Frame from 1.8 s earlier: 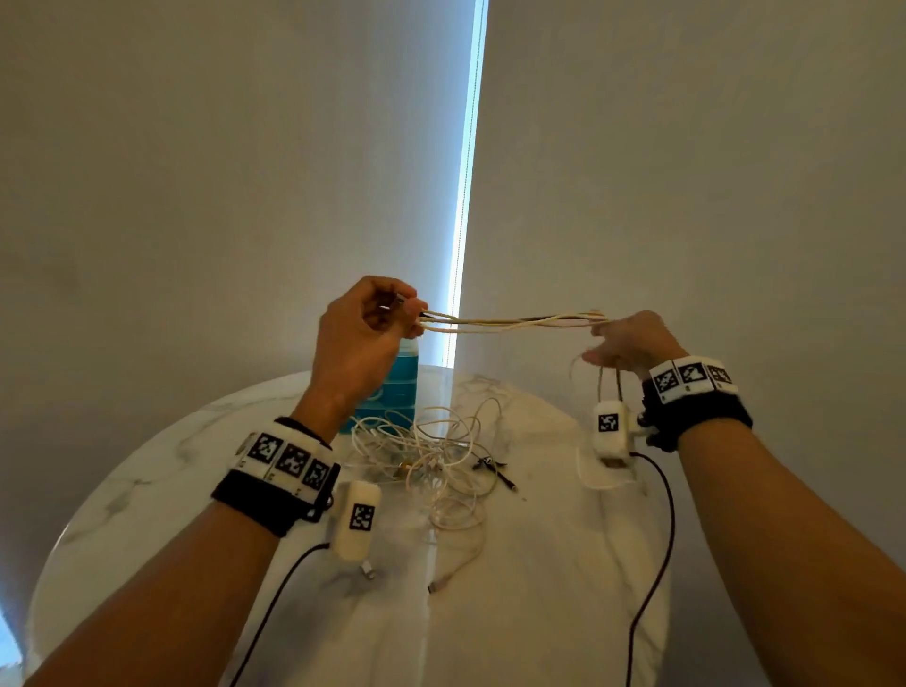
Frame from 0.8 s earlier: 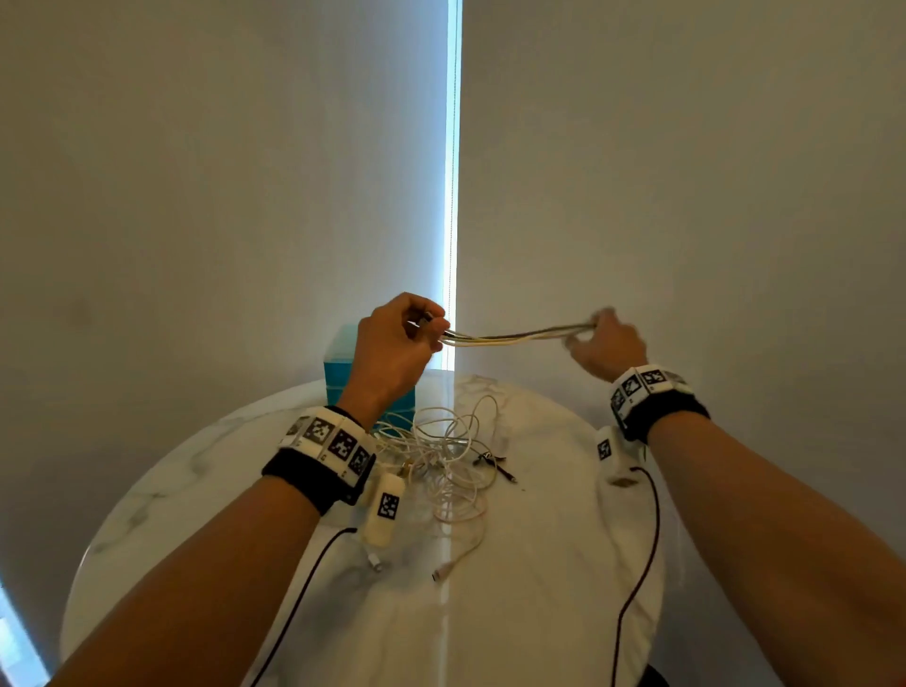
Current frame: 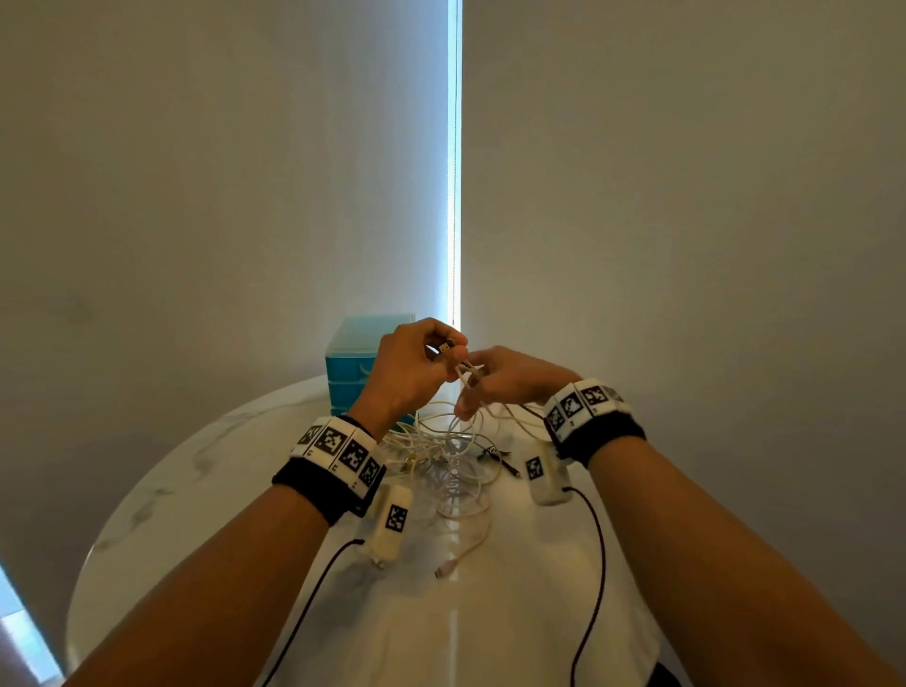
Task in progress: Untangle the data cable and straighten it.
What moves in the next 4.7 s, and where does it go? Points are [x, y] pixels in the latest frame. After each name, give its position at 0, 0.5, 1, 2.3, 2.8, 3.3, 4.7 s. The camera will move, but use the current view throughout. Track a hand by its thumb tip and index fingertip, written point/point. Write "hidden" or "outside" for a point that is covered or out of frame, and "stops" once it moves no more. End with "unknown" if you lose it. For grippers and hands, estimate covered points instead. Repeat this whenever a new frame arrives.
bundle of white and black USB cables: [474, 377] [439, 388] [490, 399] [457, 417] [493, 388] [476, 397] [497, 381]
tangle of white data cables: [447, 456] [447, 456] [447, 456] [391, 463] [380, 458] [393, 448] [384, 481]
left hand: [466, 344]/[463, 337] [442, 384]/[443, 368] [413, 421]/[412, 420] [398, 481]/[401, 446] [377, 422]/[373, 413] [384, 419]/[382, 414] [429, 390]/[423, 380]
right hand: [457, 411]/[454, 384] [435, 389]/[426, 413] [471, 386]/[443, 420] [415, 448]/[408, 445] [451, 389]/[456, 398] [429, 397]/[429, 405] [460, 375]/[448, 394]

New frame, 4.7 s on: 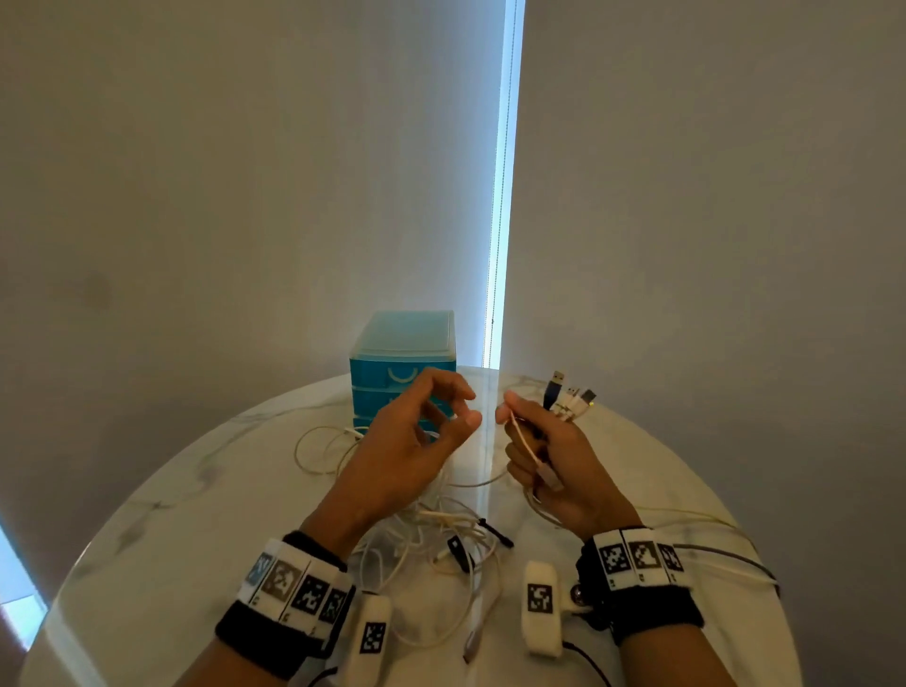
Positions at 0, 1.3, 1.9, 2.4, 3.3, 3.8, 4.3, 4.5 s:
bundle of white and black USB cables: [563, 407] [478, 464] [675, 401] [498, 428] [635, 387] [508, 417] [503, 414] [618, 400]
tangle of white data cables: [418, 521] [418, 521] [396, 475] [399, 507] [401, 538] [407, 532] [405, 536] [406, 525]
left hand: [475, 414]/[468, 400] [459, 458]/[464, 437] [524, 511]/[531, 452] [423, 413]/[415, 400] [463, 494]/[459, 465] [444, 455]/[442, 471] [448, 457]/[439, 471] [441, 452]/[433, 464]
right hand: [515, 395]/[498, 420] [434, 473]/[455, 482] [695, 346]/[618, 385] [433, 437]/[443, 455] [623, 345]/[587, 348] [459, 411]/[476, 448] [454, 427]/[444, 425] [570, 367]/[567, 360]

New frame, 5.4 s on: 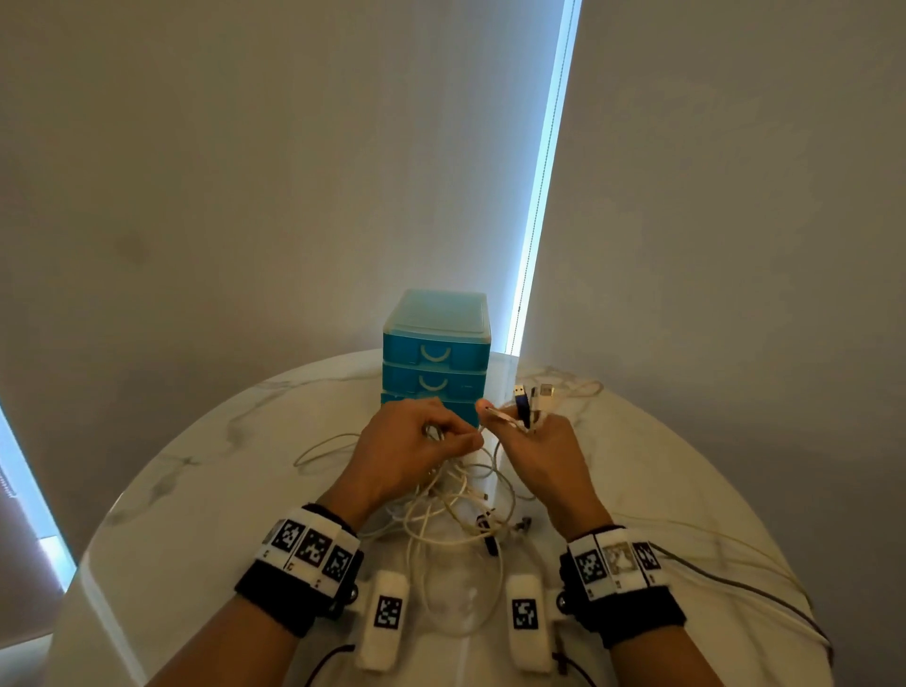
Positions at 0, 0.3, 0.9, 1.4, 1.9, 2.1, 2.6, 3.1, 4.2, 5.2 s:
bundle of white and black USB cables: [531, 409] [677, 394] [634, 377] [600, 387] [515, 435] [556, 413] [607, 377] [576, 314] [556, 340] [592, 324]
tangle of white data cables: [446, 499] [447, 474] [466, 495] [435, 465] [422, 474] [432, 467] [438, 472] [465, 499] stops
left hand: [478, 435]/[477, 432] [458, 423]/[441, 430] [517, 444]/[524, 432] [450, 385]/[455, 385] [391, 348]/[386, 344] [331, 328]/[327, 325] [411, 348]/[407, 344] [475, 395]/[465, 337] [600, 244]/[548, 316] [527, 212]/[509, 249]
right hand: [483, 402]/[490, 429] [633, 352]/[623, 350] [604, 345]/[576, 341] [551, 396]/[562, 401] [471, 465]/[473, 470] [504, 442]/[509, 432] [544, 364]/[548, 380] [541, 308]/[532, 345] [525, 374]/[559, 328] [656, 376]/[682, 423]

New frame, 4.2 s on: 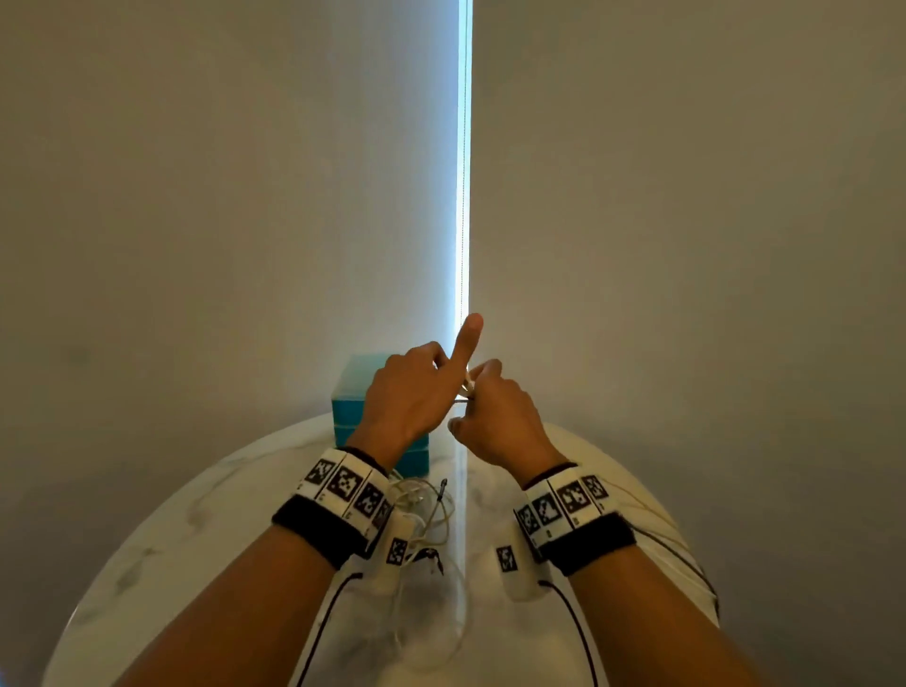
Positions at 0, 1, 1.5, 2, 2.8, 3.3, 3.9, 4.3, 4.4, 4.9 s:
bundle of white and black USB cables: [469, 390] [496, 372] [576, 269] [553, 412] [447, 439] [451, 473] [485, 473] [499, 463] [501, 462] [480, 483]
tangle of white data cables: [420, 513] [420, 513] [420, 513] [420, 513] [420, 513] [400, 518] [398, 504] [417, 516] [418, 512] [424, 491]
left hand: [476, 322]/[460, 371] [432, 293]/[423, 322] [484, 234]/[469, 271] [489, 306]/[474, 342] [420, 388]/[406, 411] [409, 506]/[397, 514] [354, 436]/[348, 451] [407, 481]/[384, 485] [405, 466]/[388, 480] [355, 243]/[350, 271]
right hand: [452, 419]/[475, 377] [553, 406]/[576, 441] [651, 245]/[653, 247] [526, 402]/[524, 362] [434, 437]/[427, 482] [421, 466]/[440, 515] [467, 503]/[459, 509] [465, 459]/[474, 491] [466, 458]/[479, 488] [469, 509]/[457, 515]

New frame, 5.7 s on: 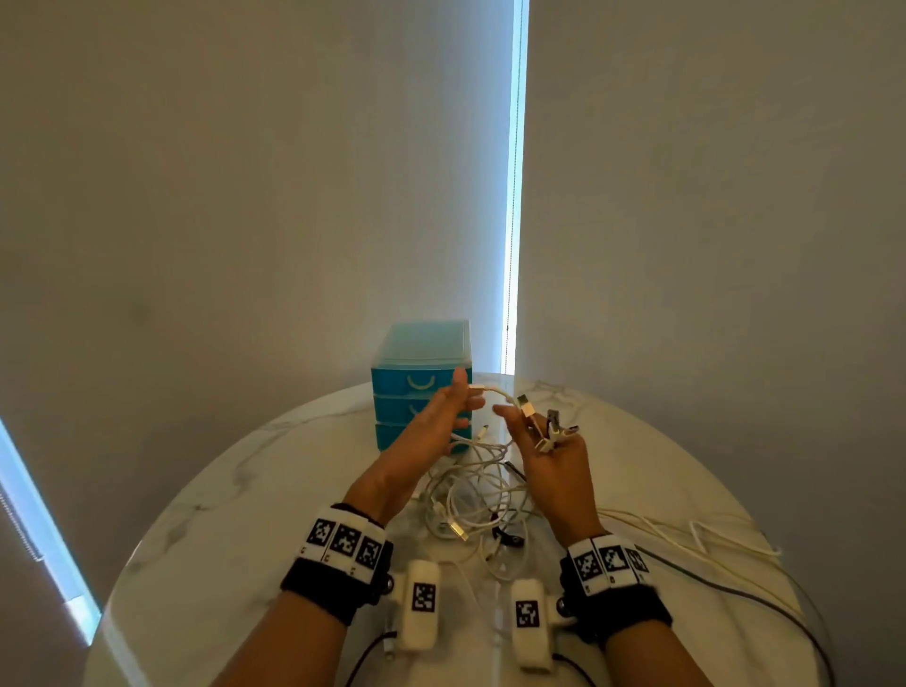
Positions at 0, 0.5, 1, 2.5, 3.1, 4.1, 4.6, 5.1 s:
bundle of white and black USB cables: [549, 432] [648, 435] [648, 437] [605, 424] [558, 409] [576, 409] [539, 416] [677, 420]
tangle of white data cables: [471, 496] [482, 502] [481, 504] [471, 522] [462, 504] [456, 493] [474, 496] [455, 481]
left hand: [460, 372]/[485, 391] [478, 467]/[466, 453] [480, 454]/[478, 442] [526, 491]/[501, 481] [473, 403]/[464, 418] [478, 391]/[479, 403] [485, 427]/[478, 409] [399, 422]/[401, 404]
right hand: [513, 406]/[501, 414] [634, 401]/[600, 383] [631, 401]/[606, 398] [594, 390]/[556, 397] [514, 392]/[513, 396] [519, 400]/[543, 424] [503, 401]/[494, 420] [663, 376]/[633, 368]

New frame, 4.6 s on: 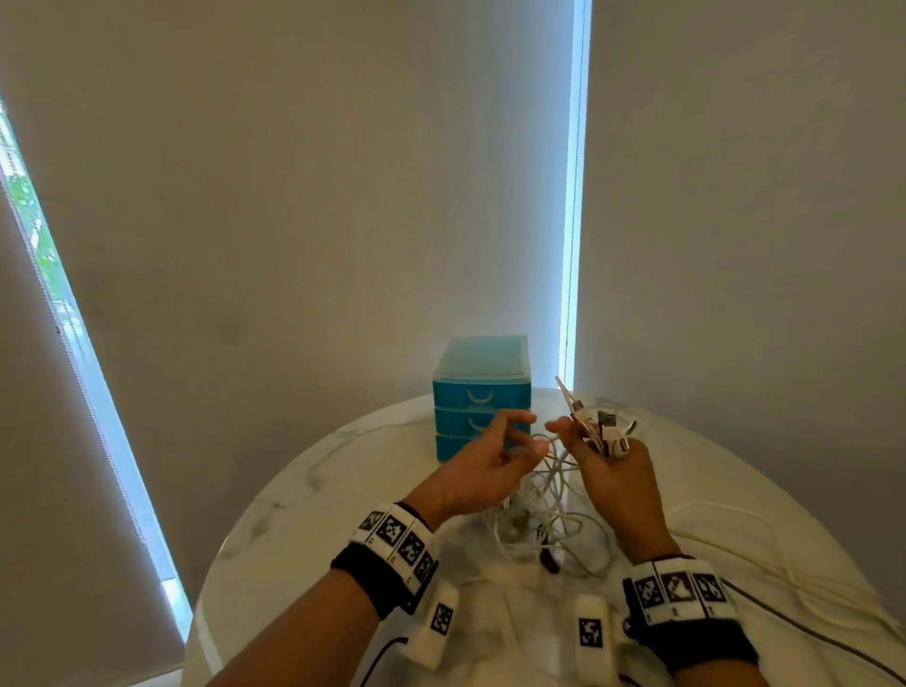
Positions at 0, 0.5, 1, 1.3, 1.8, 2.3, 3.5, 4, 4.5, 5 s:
bundle of white and black USB cables: [606, 435] [763, 446] [730, 430] [590, 449] [587, 446] [689, 443] [687, 435] [702, 453] [680, 444] [722, 451]
tangle of white data cables: [538, 513] [518, 497] [543, 522] [523, 501] [512, 525] [509, 536] [522, 521] [521, 495] [535, 515] [535, 515]
left hand: [550, 444]/[542, 425] [463, 436]/[465, 418] [573, 442]/[582, 454] [502, 406]/[518, 408] [493, 422]/[523, 425] [537, 469]/[538, 471] [525, 448]/[522, 448] [490, 428]/[495, 425] [559, 425]/[549, 415] [412, 322]/[427, 339]
right hand: [568, 418]/[558, 437] [746, 398]/[711, 388] [685, 393]/[669, 400] [537, 446]/[546, 443] [539, 436]/[536, 442] [634, 403]/[629, 398] [629, 401]/[645, 416] [657, 414]/[656, 428] [627, 402]/[629, 418] [663, 421]/[662, 438]

